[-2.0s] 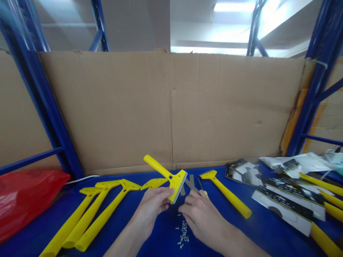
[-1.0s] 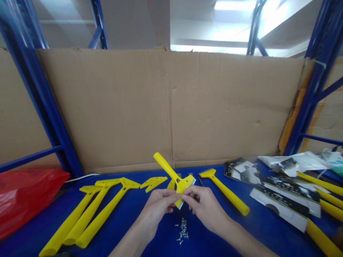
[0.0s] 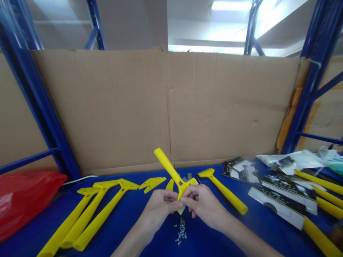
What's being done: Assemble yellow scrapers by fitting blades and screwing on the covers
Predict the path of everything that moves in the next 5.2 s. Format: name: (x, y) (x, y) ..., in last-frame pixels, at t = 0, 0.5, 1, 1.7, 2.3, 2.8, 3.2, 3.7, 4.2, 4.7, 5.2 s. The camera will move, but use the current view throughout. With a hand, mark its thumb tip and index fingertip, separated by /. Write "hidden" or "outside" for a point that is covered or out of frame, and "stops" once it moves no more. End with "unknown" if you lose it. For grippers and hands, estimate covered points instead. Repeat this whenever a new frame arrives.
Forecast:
yellow scraper with blade: (177, 178) (177, 177) (177, 176) (178, 176) (176, 176) (175, 175) (171, 177) (167, 175) (165, 176) (169, 178) (170, 177)
black and yellow screwdriver: (199, 182) (199, 182) (199, 182) (199, 182) (199, 182) (199, 182) (204, 190) (209, 200) (206, 186) stops
left hand: (187, 205)/(183, 202) (188, 210)/(184, 202) (188, 206)/(183, 202) (187, 206)/(183, 202) (184, 205)/(181, 200) (186, 205)/(182, 200) (186, 200)/(180, 197) (181, 194)/(178, 193) (181, 194)/(177, 193) (184, 198)/(178, 197) (183, 202)/(179, 200)
right hand: (183, 200)/(182, 204) (184, 199)/(182, 205) (183, 198)/(187, 203) (184, 198)/(185, 206) (183, 200)/(184, 208) (183, 197)/(187, 205) (188, 187)/(191, 199) (212, 210)/(208, 198) (209, 188)/(204, 188) (201, 185)/(202, 186) (199, 181)/(202, 185)

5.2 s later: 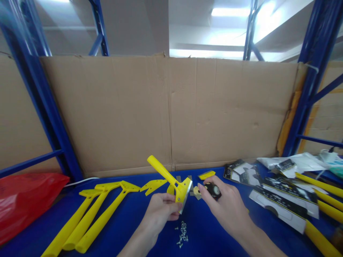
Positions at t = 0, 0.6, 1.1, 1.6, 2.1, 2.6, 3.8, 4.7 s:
black and yellow screwdriver: (207, 190) (215, 183) (210, 196) (208, 199) (203, 197) (199, 192) stops
right hand: (200, 183)/(203, 187) (213, 174)/(215, 179) (214, 182)/(214, 193) (210, 185)/(212, 197) (208, 188)/(199, 178) (206, 190)/(200, 183) (210, 190)/(204, 167) (208, 191)/(203, 173)

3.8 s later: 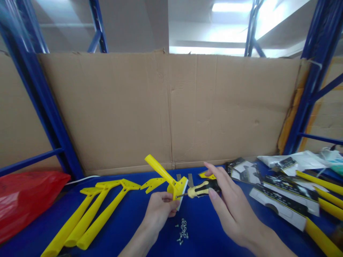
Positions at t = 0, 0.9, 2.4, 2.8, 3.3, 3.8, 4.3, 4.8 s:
right hand: (210, 188)/(204, 165) (208, 189)/(202, 171) (209, 190)/(201, 169) (210, 189)/(201, 178) (206, 187)/(201, 174) stops

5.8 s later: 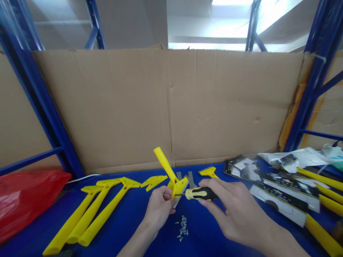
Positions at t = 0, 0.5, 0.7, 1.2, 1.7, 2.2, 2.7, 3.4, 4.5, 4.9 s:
yellow scraper with blade: (172, 176) (174, 173) (175, 173) (163, 166) (169, 161) (186, 176) (191, 190) (192, 192) (187, 202) (187, 202)
left hand: (175, 200)/(173, 197) (177, 198)/(174, 196) (178, 198)/(174, 196) (170, 184)/(167, 183) (166, 183)/(164, 186) (160, 186)/(164, 187) (166, 188)/(170, 191) (181, 216)/(186, 217) (172, 186)/(174, 191) (173, 186)/(172, 189)
right hand: (204, 199)/(199, 187) (200, 194)/(202, 187) (201, 190)/(203, 187) (211, 199)/(207, 199) (208, 195)/(208, 197) (215, 182)/(210, 181) (201, 198)/(195, 190) (203, 201)/(194, 192) (201, 208)/(191, 201) (201, 209)/(190, 198)

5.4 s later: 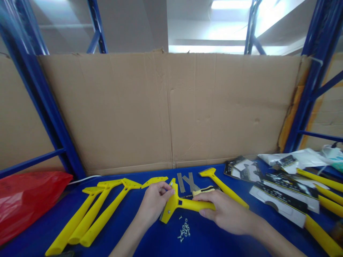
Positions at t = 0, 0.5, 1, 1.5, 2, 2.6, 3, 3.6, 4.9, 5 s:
yellow scraper with blade: (188, 204) (188, 198) (191, 188) (189, 192) (186, 195) (175, 173) (172, 173) (172, 177) (178, 179) (179, 178)
small silver screw: hidden hidden hidden hidden hidden (181, 220) (180, 219) (180, 217) (186, 195) (186, 195)
left hand: (175, 189)/(173, 193) (171, 184)/(170, 189) (171, 182)/(169, 181) (174, 193)/(180, 178) (164, 191)/(178, 180) (174, 187)/(177, 186) (178, 189)/(179, 188) (182, 196)/(183, 192) (187, 202)/(186, 198) (186, 203)/(186, 199)
right hand: (202, 211)/(191, 202) (202, 205)/(192, 195) (202, 196)/(193, 190) (200, 200)/(192, 195) (195, 198)/(190, 193) (190, 210)/(187, 214) (185, 220)/(179, 222) (184, 216)/(180, 223) (188, 195)/(188, 200) (188, 195)/(189, 201)

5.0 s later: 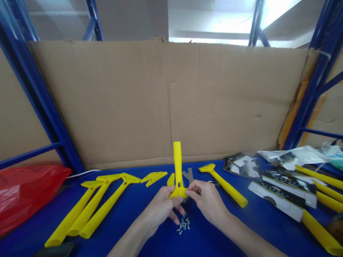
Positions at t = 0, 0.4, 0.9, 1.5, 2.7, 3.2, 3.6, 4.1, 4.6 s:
yellow scraper with blade: (178, 173) (178, 173) (174, 173) (168, 171) stops
black and yellow screwdriver: (213, 183) (207, 185) (201, 188) (199, 182) (202, 179) (203, 181) stops
small silver screw: (185, 190) (184, 190) (183, 189) (177, 185) (175, 185) (178, 186) stops
left hand: (186, 197)/(185, 193) (187, 198)/(184, 193) (181, 195)/(183, 190) (177, 190)/(178, 186) (177, 190)/(179, 187) (180, 193)/(181, 188) (181, 193)/(180, 189) (179, 193)/(181, 189) (177, 194)/(180, 190)
right hand: (187, 190)/(188, 195) (188, 190)/(190, 193) (208, 183)/(199, 174) (205, 181)/(201, 174) (208, 177)/(205, 173) (211, 180)/(204, 169) (210, 179)/(204, 166) (209, 181)/(204, 169) (211, 180)/(207, 167)

